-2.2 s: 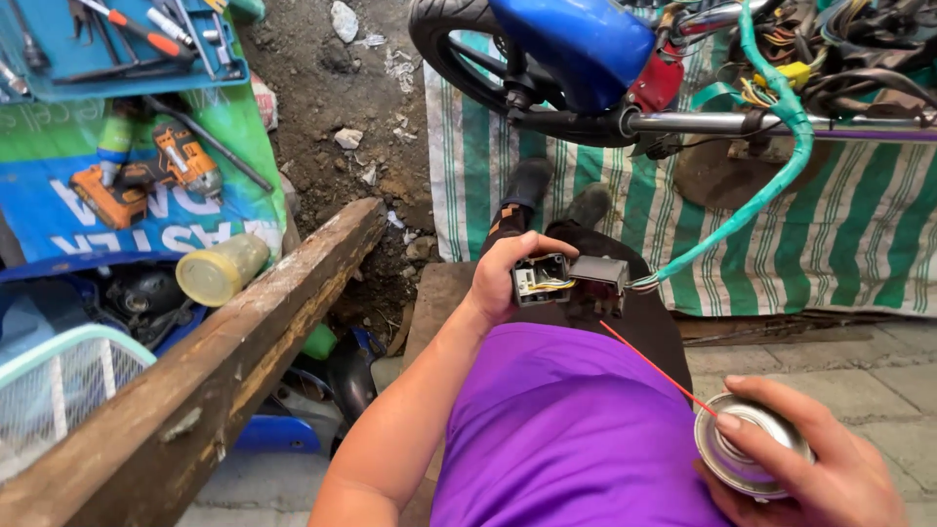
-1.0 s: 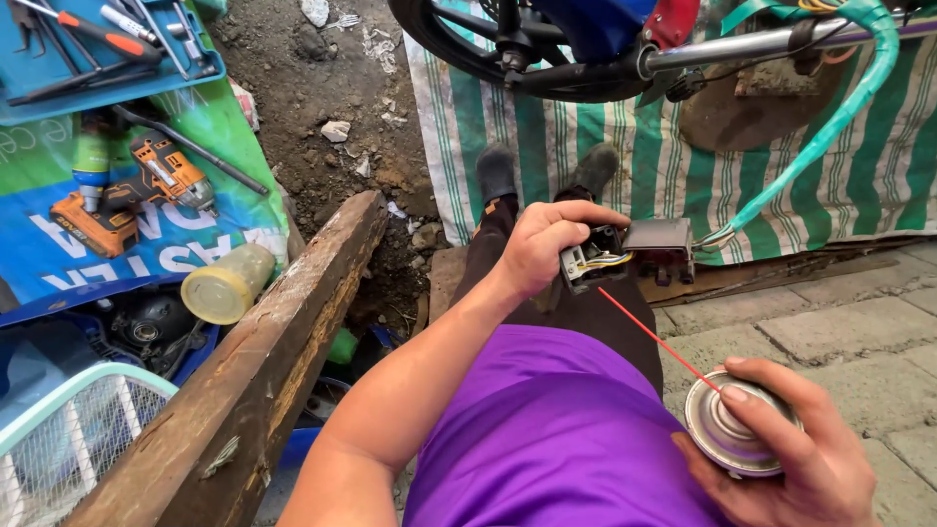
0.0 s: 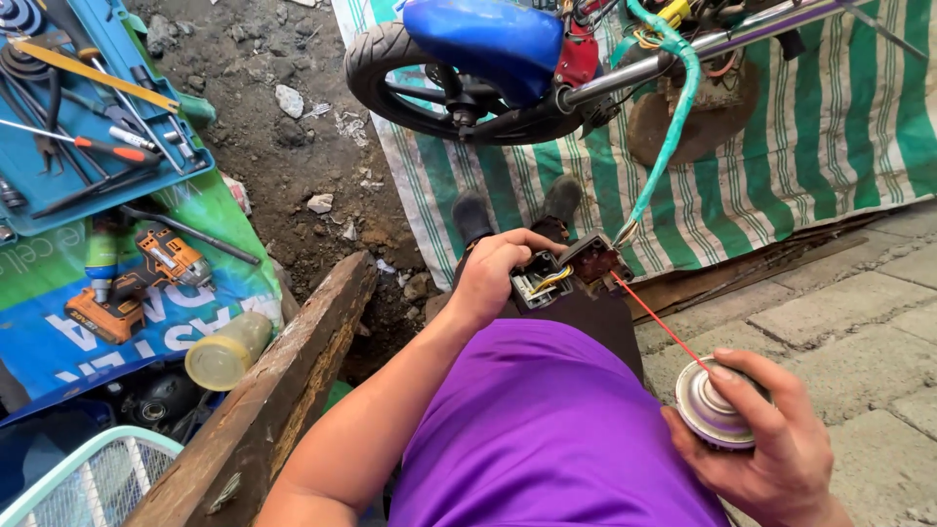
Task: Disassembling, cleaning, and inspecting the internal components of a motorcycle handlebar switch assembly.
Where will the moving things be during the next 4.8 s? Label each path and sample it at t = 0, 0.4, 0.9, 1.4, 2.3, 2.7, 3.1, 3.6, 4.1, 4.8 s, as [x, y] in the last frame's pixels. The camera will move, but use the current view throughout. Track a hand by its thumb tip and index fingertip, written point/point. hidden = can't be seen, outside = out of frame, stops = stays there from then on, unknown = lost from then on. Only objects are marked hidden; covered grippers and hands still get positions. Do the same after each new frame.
aerosol spray can with red straw: [722, 404] [717, 399] [715, 397] [711, 392] [712, 391] [695, 392] [690, 384] [709, 388] [718, 395] [695, 383]
right hand: [667, 414]/[718, 376] [666, 408]/[715, 368] [665, 411]/[712, 364] [661, 405]/[705, 358] [663, 407]/[705, 361] [651, 406]/[684, 363] [648, 398]/[678, 351] [661, 402]/[701, 354] [668, 409]/[711, 361] [650, 400]/[682, 353]

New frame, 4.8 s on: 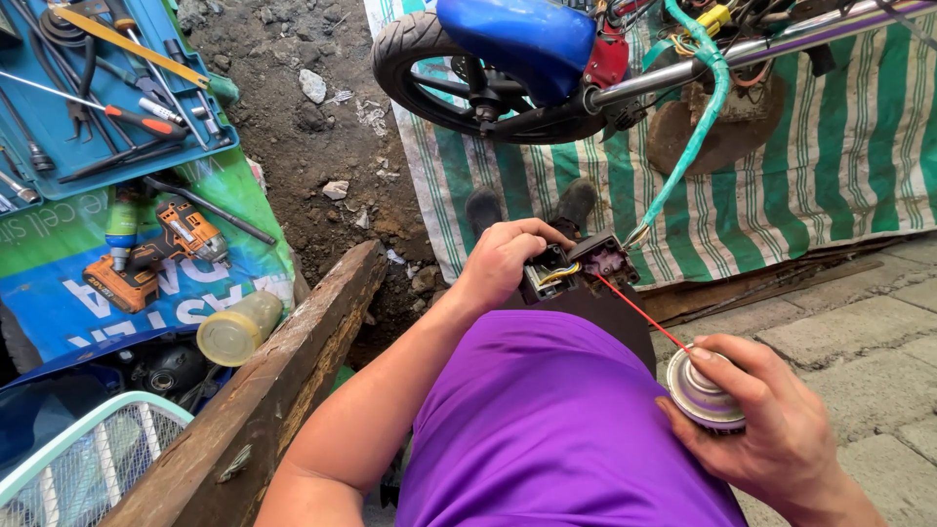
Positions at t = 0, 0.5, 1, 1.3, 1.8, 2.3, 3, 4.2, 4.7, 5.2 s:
aerosol spray can with red straw: [710, 388] [734, 400] [736, 392] [737, 404] [708, 400] [695, 377] [695, 362] [689, 375] [695, 373] [693, 354]
black handlebar switch assembly: [577, 269] [571, 267] [574, 270] [577, 270] [585, 263] [596, 261] [592, 258] [580, 262] stops
left hand: [537, 246]/[571, 251] [533, 246]/[566, 251] [538, 246]/[568, 256] [540, 247]/[570, 254] [546, 256]/[578, 246] [561, 251]/[589, 249] [556, 244]/[584, 248] [549, 247]/[577, 245] stops
right hand: [663, 403]/[699, 357] [684, 416]/[729, 365] [684, 405]/[735, 356] [682, 414]/[733, 369] [662, 427]/[692, 369] [652, 407]/[676, 353] [652, 395]/[675, 334] [648, 404]/[668, 351] [653, 404]/[674, 343] [648, 384]/[671, 323]

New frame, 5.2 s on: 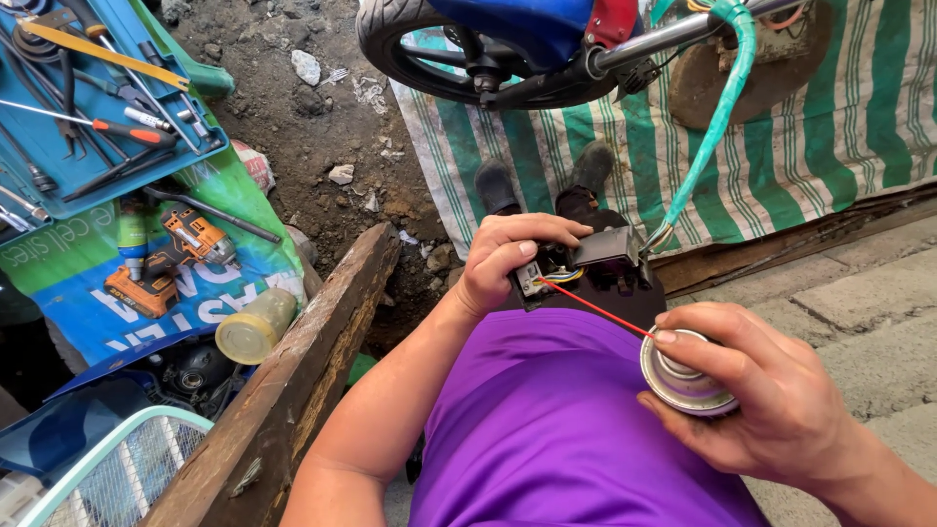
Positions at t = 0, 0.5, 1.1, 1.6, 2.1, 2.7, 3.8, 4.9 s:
aerosol spray can with red straw: [691, 373] [701, 385] [701, 378] [689, 374] [707, 389] [682, 381] [345, 71] [193, 279]
black handlebar switch assembly: [575, 265] [580, 264] [575, 261] [574, 257] [567, 257] [562, 258] [531, 215] hidden
left hand: [532, 257]/[577, 247] [536, 251]/[581, 243] [533, 239]/[577, 241] [534, 238]/[573, 239] [528, 236]/[565, 238] [526, 237]/[562, 240] [501, 197]/[520, 200] [372, 187]/[393, 203]
right hand: [643, 402]/[665, 342] [655, 418]/[672, 352] [655, 413]/[674, 347] [645, 406]/[659, 343] [665, 428]/[683, 359] [640, 413]/[659, 355] [358, 129]/[307, 7] [205, 296]/[159, 299]

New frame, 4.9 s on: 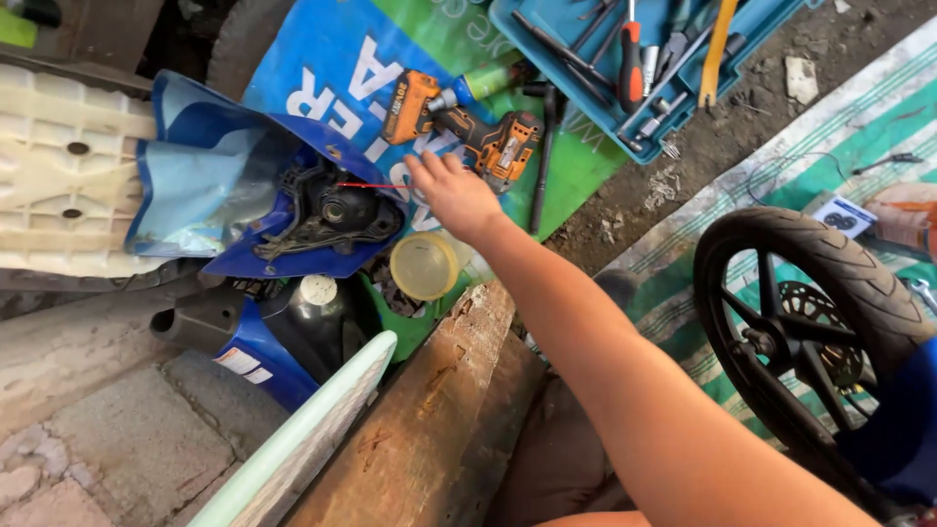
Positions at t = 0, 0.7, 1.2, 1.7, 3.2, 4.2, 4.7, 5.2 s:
aerosol spray can with red straw: [451, 183] [446, 204] stops
left hand: [679, 374]/[656, 384] outside outside outside outside outside outside outside
right hand: [429, 192]/[409, 156] outside outside outside outside outside outside outside

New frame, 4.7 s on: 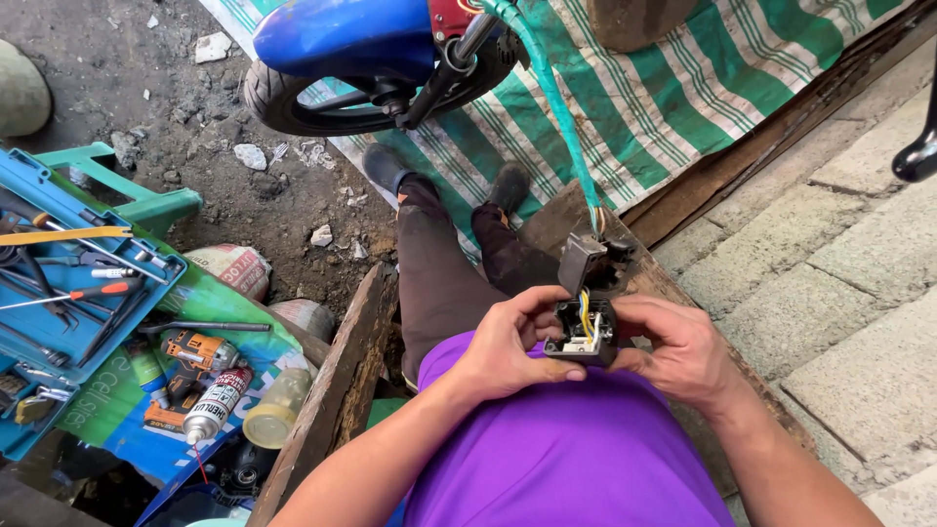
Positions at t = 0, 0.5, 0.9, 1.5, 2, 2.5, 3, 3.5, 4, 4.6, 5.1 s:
black handlebar switch assembly: [586, 305] [577, 302] [575, 310] [571, 318] [587, 325] [583, 322] [575, 326] [566, 331] [570, 329] [575, 318] [572, 315]
left hand: [581, 381]/[572, 305] [585, 366]/[558, 287] [548, 367]/[547, 355] [534, 360]/[537, 354] [556, 394]/[544, 297] [559, 363]/[556, 303] [553, 370]/[552, 315] [537, 378]/[534, 315] [542, 365]/[543, 309] [542, 366]/[555, 324] [534, 317]/[554, 319]
right hand: [616, 361]/[609, 316] [597, 365]/[605, 293] [586, 368]/[606, 311] [580, 374]/[596, 327] [603, 381]/[622, 333] [582, 403]/[617, 314] [570, 392]/[601, 316] [563, 414]/[590, 323] [559, 399]/[593, 320] [563, 381]/[601, 311] [561, 381]/[592, 308]

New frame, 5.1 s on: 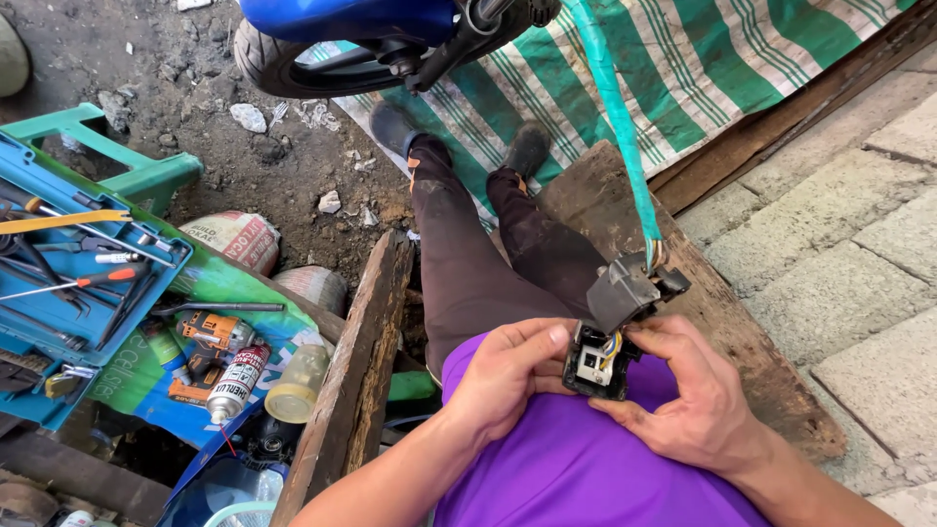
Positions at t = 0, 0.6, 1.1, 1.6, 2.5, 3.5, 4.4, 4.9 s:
black handlebar switch assembly: [609, 334] [605, 333] [612, 331] [608, 330] [590, 334] [565, 346] [562, 367] [566, 362]
left hand: [566, 333]/[587, 331] [569, 350]/[584, 340] [572, 344]/[584, 330] [575, 346]/[574, 307] [547, 353]/[561, 340] [525, 399]/[549, 327] [527, 437]/[544, 359] [528, 417]/[544, 348]
right hand: [596, 409]/[635, 331] [592, 404]/[628, 329] [597, 402]/[637, 330] [595, 402]/[632, 325] [568, 421]/[616, 346] [556, 429]/[588, 342] [551, 460]/[588, 358] [557, 455]/[589, 356]

